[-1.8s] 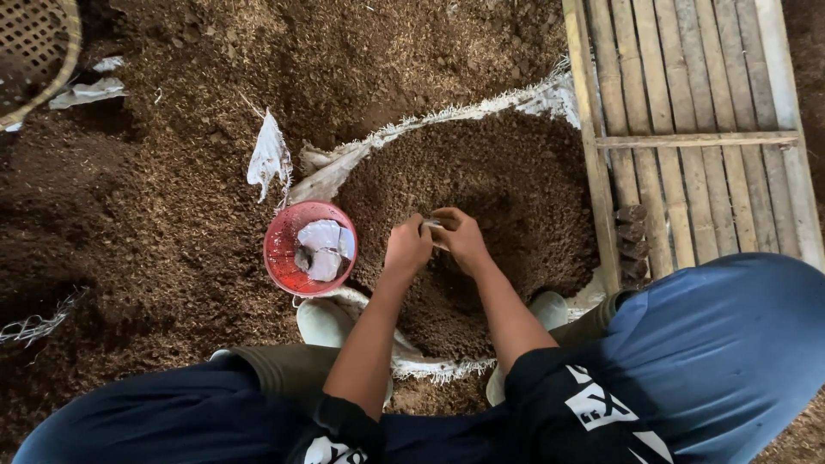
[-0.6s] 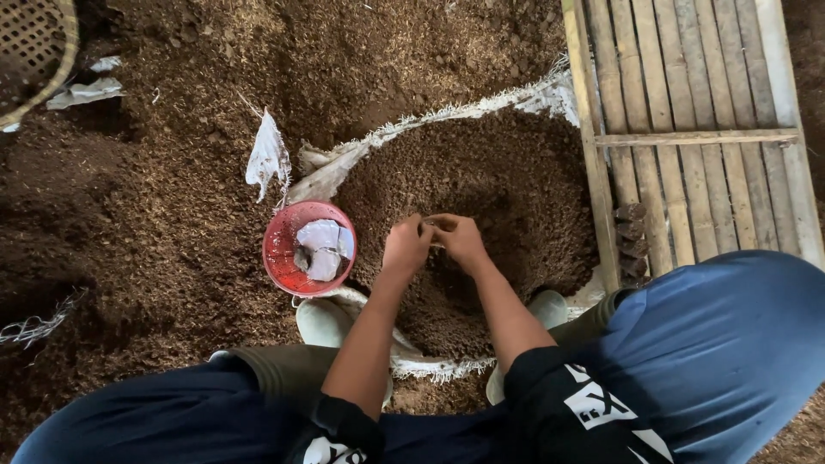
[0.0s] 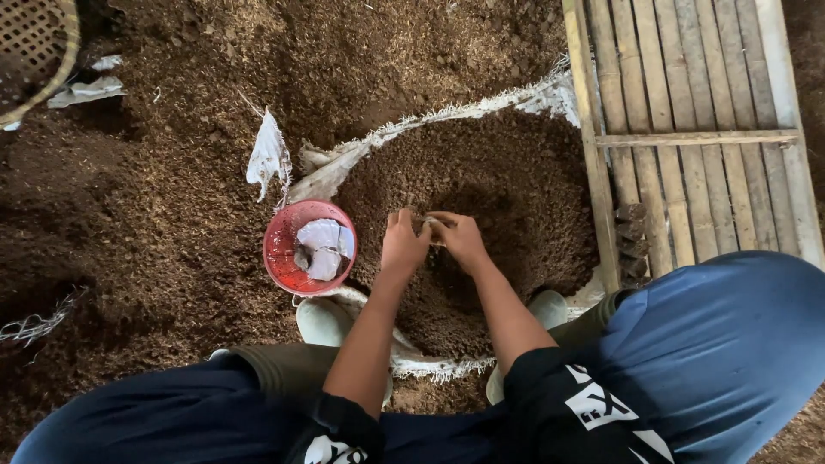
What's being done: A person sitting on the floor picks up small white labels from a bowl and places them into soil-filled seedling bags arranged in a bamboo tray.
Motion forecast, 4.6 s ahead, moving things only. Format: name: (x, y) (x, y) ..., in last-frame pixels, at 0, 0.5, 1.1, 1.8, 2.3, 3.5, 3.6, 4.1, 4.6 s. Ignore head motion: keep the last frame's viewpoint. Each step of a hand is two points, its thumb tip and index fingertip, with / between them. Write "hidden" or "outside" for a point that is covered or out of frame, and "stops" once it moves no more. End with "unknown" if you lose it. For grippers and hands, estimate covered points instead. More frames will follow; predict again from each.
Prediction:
left hand: (422, 227)/(412, 223) (418, 226)/(415, 222) (416, 223)/(412, 219) (423, 217)/(418, 215) (419, 209)/(408, 212) (428, 221)/(423, 213) (426, 221)/(422, 214) (425, 217)/(418, 213) (420, 229)/(419, 228)
right hand: (427, 224)/(424, 217) (429, 223)/(428, 217) (422, 224)/(422, 220) (418, 217)/(418, 213) (419, 215)/(418, 207) (422, 213)/(422, 212) (420, 218)/(419, 211) (426, 212)/(427, 210) (440, 227)/(440, 224)

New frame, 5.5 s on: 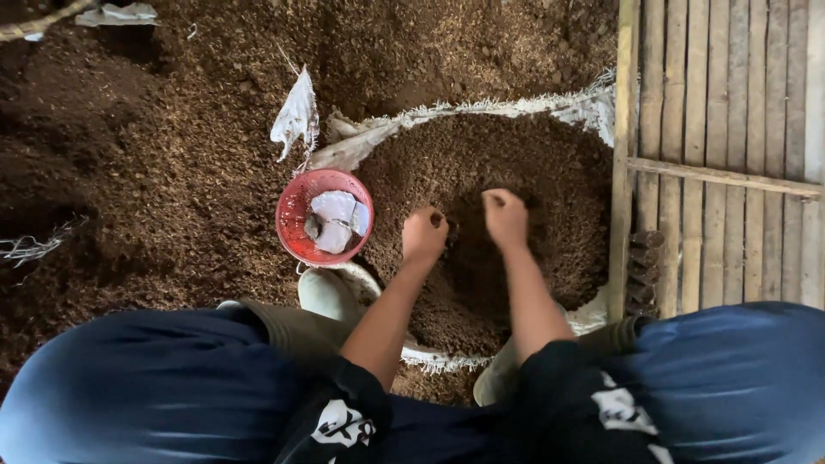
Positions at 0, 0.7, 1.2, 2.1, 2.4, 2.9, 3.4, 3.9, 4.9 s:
right hand: (487, 196)/(485, 193) (507, 192)/(500, 194) (510, 166)/(491, 185) (500, 163)/(490, 189) (495, 166)/(488, 193) (492, 168)/(486, 195) (464, 194)/(469, 189) (465, 217)/(463, 219) (451, 216)/(458, 212)

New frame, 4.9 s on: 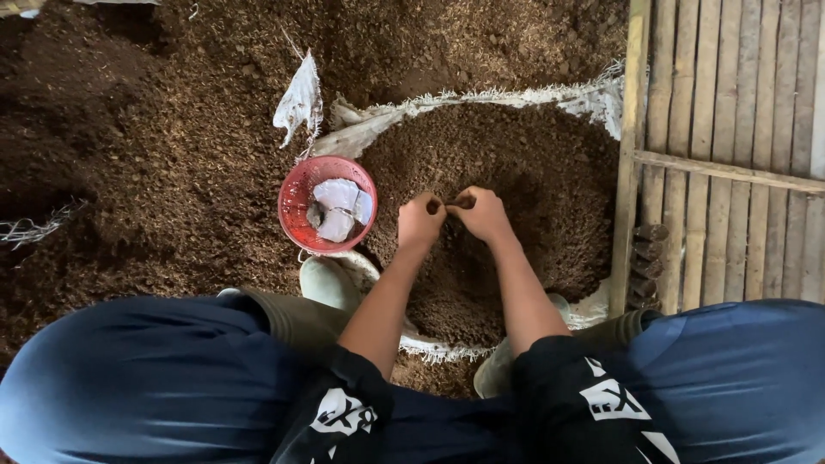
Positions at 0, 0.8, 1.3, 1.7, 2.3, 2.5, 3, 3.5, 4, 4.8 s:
left hand: (438, 209)/(440, 210) (439, 210)/(439, 210) (440, 210)/(439, 210) (437, 208)/(438, 210) (447, 209)/(446, 207) (448, 206)/(448, 207) (450, 206)/(448, 209) (454, 210)/(449, 208) stops
right hand: (451, 208)/(458, 204) (450, 206)/(455, 200) (449, 209)/(455, 205) (454, 205)/(461, 201) (458, 207)/(456, 204) (461, 207)/(459, 204) (466, 209)/(464, 208) (467, 213)/(465, 212) (466, 209)/(465, 207) (468, 202)/(467, 202)

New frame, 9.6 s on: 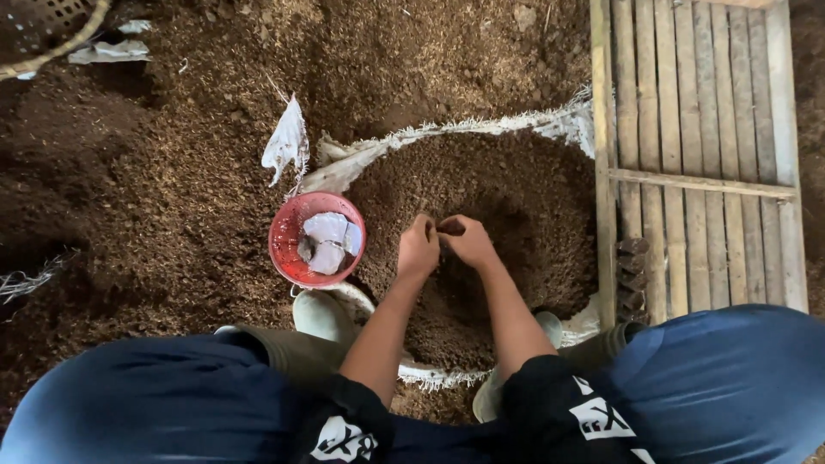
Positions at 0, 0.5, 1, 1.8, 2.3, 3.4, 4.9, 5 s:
right hand: (438, 235)/(441, 226) (449, 225)/(448, 225) (439, 233)/(440, 225) (447, 232)/(448, 228) (441, 233)/(443, 222) (450, 238)/(458, 229) (476, 175)/(467, 197) (474, 176)/(466, 195)

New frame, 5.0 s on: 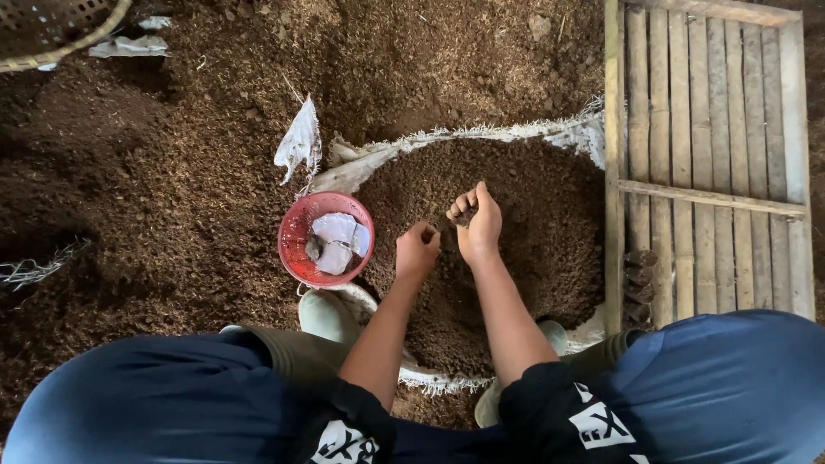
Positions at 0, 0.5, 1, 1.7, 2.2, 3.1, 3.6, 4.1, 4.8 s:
right hand: (484, 182)/(476, 201) (477, 186)/(477, 204) (477, 188)/(479, 209) (450, 242)/(455, 235) (449, 237)/(456, 236) (445, 235)/(441, 228) (454, 244)/(454, 233) (457, 237)/(458, 233) (445, 236)/(452, 236)

